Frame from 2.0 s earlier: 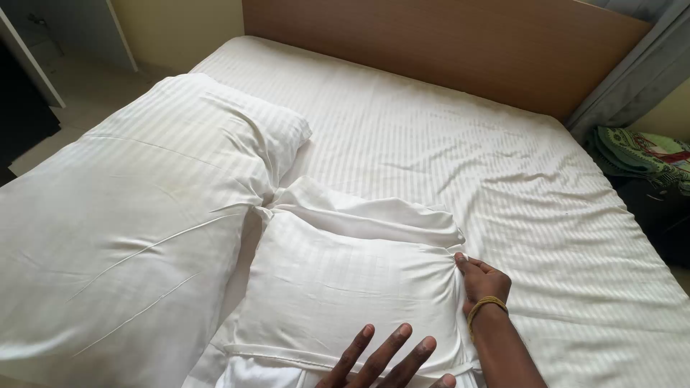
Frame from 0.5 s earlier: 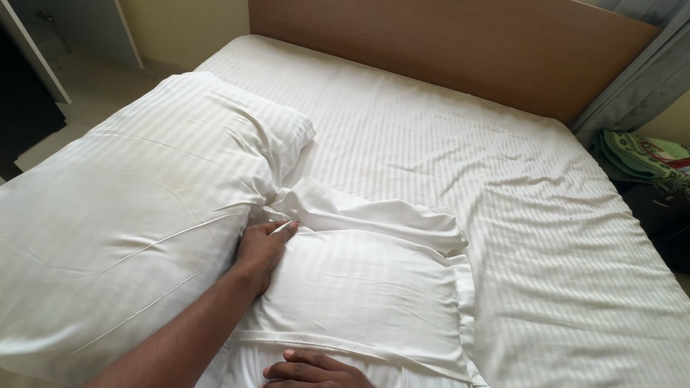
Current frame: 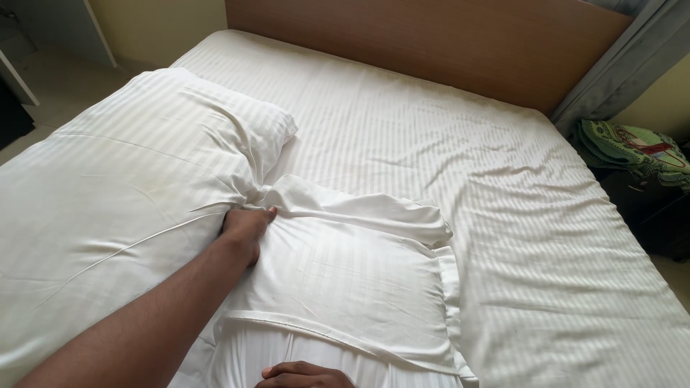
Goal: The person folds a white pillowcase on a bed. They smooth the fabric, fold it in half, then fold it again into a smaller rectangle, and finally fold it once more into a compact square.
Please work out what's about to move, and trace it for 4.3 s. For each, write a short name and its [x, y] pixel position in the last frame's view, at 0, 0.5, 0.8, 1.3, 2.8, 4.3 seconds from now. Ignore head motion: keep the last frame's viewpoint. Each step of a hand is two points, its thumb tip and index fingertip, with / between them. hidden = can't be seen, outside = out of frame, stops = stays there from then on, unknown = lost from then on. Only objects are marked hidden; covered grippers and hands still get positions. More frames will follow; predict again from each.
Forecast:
white pillowcase: [345, 269] [352, 267] [364, 254] [342, 258] [331, 250] [338, 255]
left hand: [277, 210]/[258, 221] [289, 210]/[269, 203] [382, 292]/[319, 230] [406, 349]/[408, 291] [382, 330]/[379, 290] [269, 216]/[270, 202]

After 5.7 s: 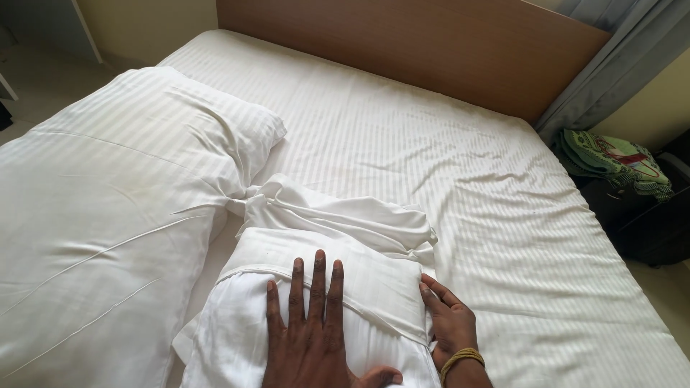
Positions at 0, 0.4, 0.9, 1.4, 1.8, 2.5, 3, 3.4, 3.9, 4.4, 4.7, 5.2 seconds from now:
white pillowcase: [340, 248] [335, 248] [329, 242] [329, 237] [326, 237] [329, 237] [334, 244] [337, 241] [341, 226] [344, 231] [340, 231] [337, 230]
left hand: [400, 374]/[327, 263] [401, 379]/[329, 269] [396, 383]/[329, 264] [392, 382]/[328, 272] [375, 331]/[321, 257] [258, 226]/[257, 233] [259, 216]/[256, 218] [263, 211]/[261, 212] [362, 264]/[302, 200] [423, 356]/[351, 255] [420, 366]/[350, 265] [411, 373]/[342, 277]
right hand: [422, 287]/[419, 280] [419, 280]/[422, 272] [412, 270]/[414, 263] [405, 255]/[408, 248] [398, 264]/[416, 252] [249, 343]/[250, 330] [263, 363]/[256, 349] [266, 369]/[250, 354] [390, 280]/[383, 263] [414, 277]/[409, 293] [417, 276]/[414, 280] [408, 266]/[409, 268]

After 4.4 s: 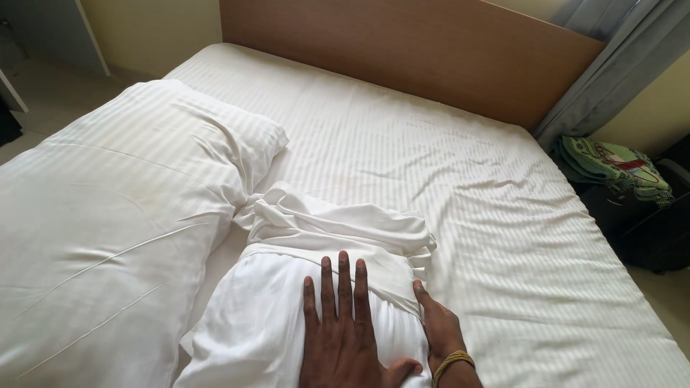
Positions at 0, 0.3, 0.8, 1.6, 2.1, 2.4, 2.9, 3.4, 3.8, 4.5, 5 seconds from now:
white pillowcase: [345, 239] [341, 239] [339, 238] [331, 227] [331, 225] [328, 228] [330, 225] [334, 228] [335, 228] [326, 211] [334, 210]
bright white striped pillow: [307, 329] [307, 329] [307, 329] [307, 329] [307, 329] [307, 329] [307, 329] [307, 329] [307, 329] [304, 305] [309, 294]
left hand: [424, 365]/[352, 263] [420, 374]/[350, 273] [412, 382]/[343, 285] [330, 286]/[298, 246] [281, 246]/[262, 253] [272, 247]/[265, 263] [262, 232]/[263, 248] [259, 229]/[253, 245] [256, 224]/[244, 243] [405, 261]/[364, 262] [426, 254]/[398, 250]
right hand: [416, 285]/[411, 300] [418, 284]/[416, 288] [410, 274]/[411, 276] [382, 303]/[396, 292] [324, 315]/[322, 292] [327, 311]/[323, 296] [325, 321]/[326, 315] [345, 354]/[339, 340] [367, 356]/[346, 339] [390, 283]/[420, 290] [375, 290]/[413, 276]

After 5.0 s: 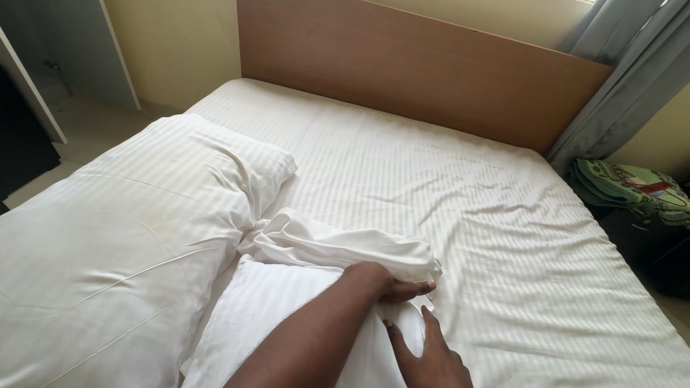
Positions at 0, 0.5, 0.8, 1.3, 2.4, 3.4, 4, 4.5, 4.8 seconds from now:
white pillowcase: [345, 246] [336, 245] [256, 246] stops
bright white striped pillow: [318, 334] [343, 345] [340, 345] [377, 352] [358, 319] [332, 331] [337, 299] stops
left hand: [440, 290]/[413, 285] [442, 282]/[413, 274] [411, 269]/[370, 283] [373, 305]/[344, 248] [334, 314]/[285, 230] [355, 387]/[323, 316] [363, 294]/[361, 251] [355, 322]/[314, 265] [361, 307]/[307, 245]
right hand: [389, 327]/[429, 312] [400, 349]/[459, 326] [403, 336]/[430, 335] [460, 322]/[466, 306] [511, 344]/[513, 317] [364, 370]/[386, 327] [359, 292]/[369, 258] [430, 284]/[456, 275] [372, 252]/[391, 219]

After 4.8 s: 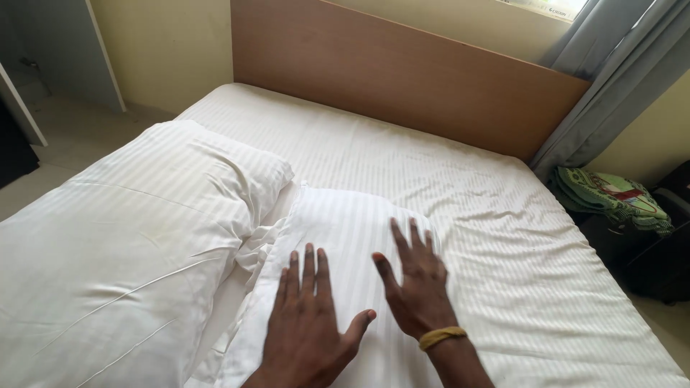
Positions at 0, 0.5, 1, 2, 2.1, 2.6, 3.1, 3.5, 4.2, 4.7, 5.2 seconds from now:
bright white striped pillow: [345, 296] [345, 296] [345, 296] [363, 325] [365, 322] [510, 349] outside outside outside stops
left hand: [367, 313]/[312, 251] [332, 332]/[295, 287] outside/[368, 352] [321, 332]/[274, 310] [323, 338]/[282, 285] [466, 323]/[429, 263] [655, 355]/[603, 290] [689, 383]/[637, 324] outside outside outside
right hand: [377, 258]/[393, 225] [392, 253]/[406, 229] outside/[402, 358] [453, 383]/[456, 374] [466, 384]/[467, 380] [627, 367]/[616, 363] outside outside outside/[686, 386] outside outside

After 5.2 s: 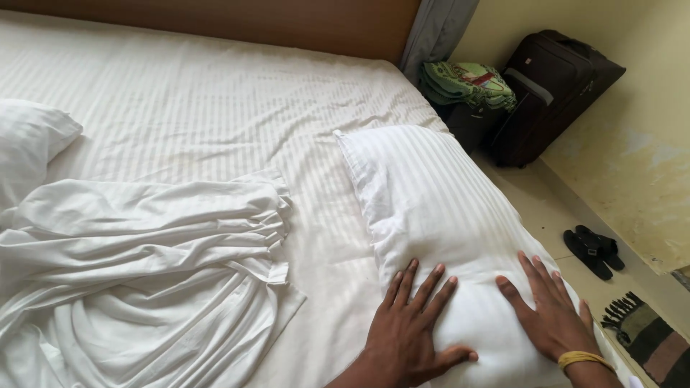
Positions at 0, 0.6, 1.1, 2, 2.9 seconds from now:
white pillowcase: [151, 269] [151, 269] [150, 278] [114, 307] [169, 297]
left hand: [473, 359]/[448, 276] outside/[46, 341] outside outside outside
right hand: [502, 283]/[525, 256] [294, 273]/[309, 235] [274, 298]/[281, 284] [314, 294]/[314, 292] [374, 322]/[394, 314]

